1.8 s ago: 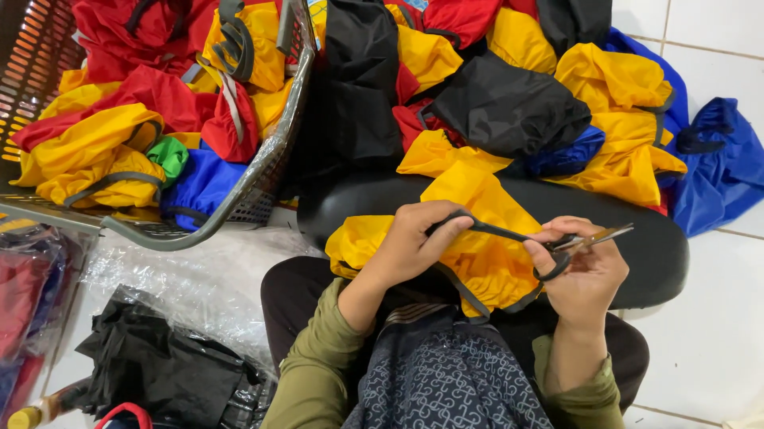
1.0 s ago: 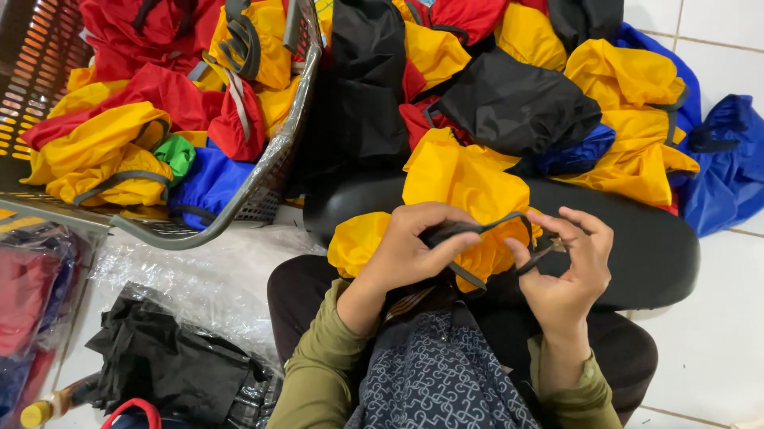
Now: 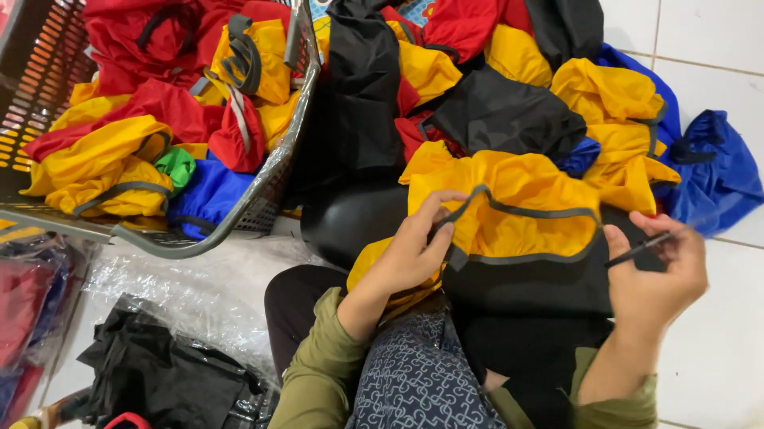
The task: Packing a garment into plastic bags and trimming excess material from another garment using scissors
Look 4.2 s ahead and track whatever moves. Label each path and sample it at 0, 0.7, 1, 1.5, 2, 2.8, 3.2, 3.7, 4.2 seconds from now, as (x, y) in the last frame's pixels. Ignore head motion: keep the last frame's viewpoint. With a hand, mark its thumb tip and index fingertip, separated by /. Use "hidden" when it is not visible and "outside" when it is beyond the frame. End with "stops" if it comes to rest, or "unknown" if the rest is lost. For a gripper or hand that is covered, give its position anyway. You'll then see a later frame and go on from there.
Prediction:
yellow fabric cover with gray trim: (495, 212) (473, 206) (482, 218) (497, 226) (488, 217) (486, 217) (490, 215) (494, 217) (467, 211)
black-handled scissors: (642, 247) (483, 258) (543, 272) (560, 240) (498, 267) (574, 254) (529, 273) (555, 269) (539, 282)
left hand: (449, 227)/(468, 201) (454, 233)/(456, 172) (428, 199)/(430, 158) (451, 225)/(471, 211) (439, 205)/(457, 179) (462, 221)/(457, 207) (455, 207)/(458, 200) (468, 245)/(470, 203) (490, 274)/(512, 244)
right hand: (611, 225)/(649, 224) (461, 250)/(480, 241) (505, 255)/(534, 254) (529, 233)/(554, 225) (472, 283)/(476, 256) (534, 266)/(549, 236) (493, 267)/(508, 266) (534, 240)/(553, 260) (489, 274)/(506, 263)

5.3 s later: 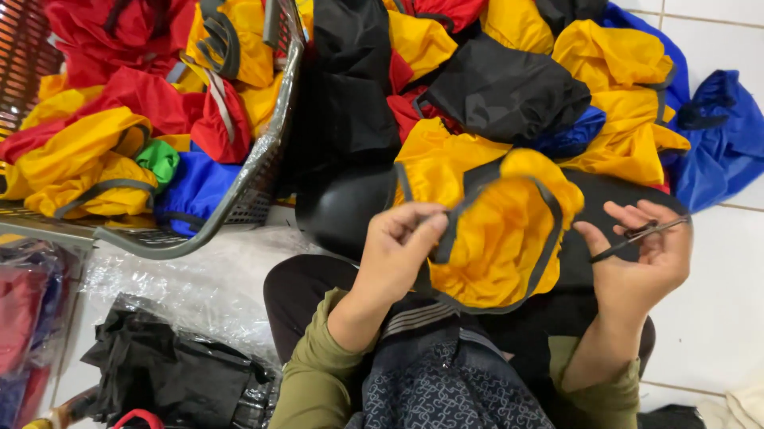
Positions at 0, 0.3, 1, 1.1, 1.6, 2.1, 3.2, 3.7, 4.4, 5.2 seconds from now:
yellow fabric cover with gray trim: (495, 232) (469, 213) (457, 195) stops
black-handled scissors: (636, 237) (532, 290) (503, 262) (503, 259) (507, 265) (506, 263) (502, 261) (503, 259) (508, 264) (511, 264)
left hand: (447, 225)/(454, 222) (465, 223)/(468, 218) (479, 235)/(477, 240) (479, 235)/(477, 237) (482, 235)/(480, 239) (483, 233)/(481, 237) (482, 233)/(480, 239) (489, 238)/(485, 234) (489, 238)/(486, 233) (485, 237)/(482, 240)
right hand: (579, 224)/(637, 218) (493, 288)/(538, 266) (489, 264)/(516, 255) (484, 263)/(515, 256) (472, 278)/(516, 259) (479, 271)/(517, 260) (487, 264)/(511, 257) (495, 263)/(515, 251) (481, 269)/(523, 253) (481, 280)/(514, 265)

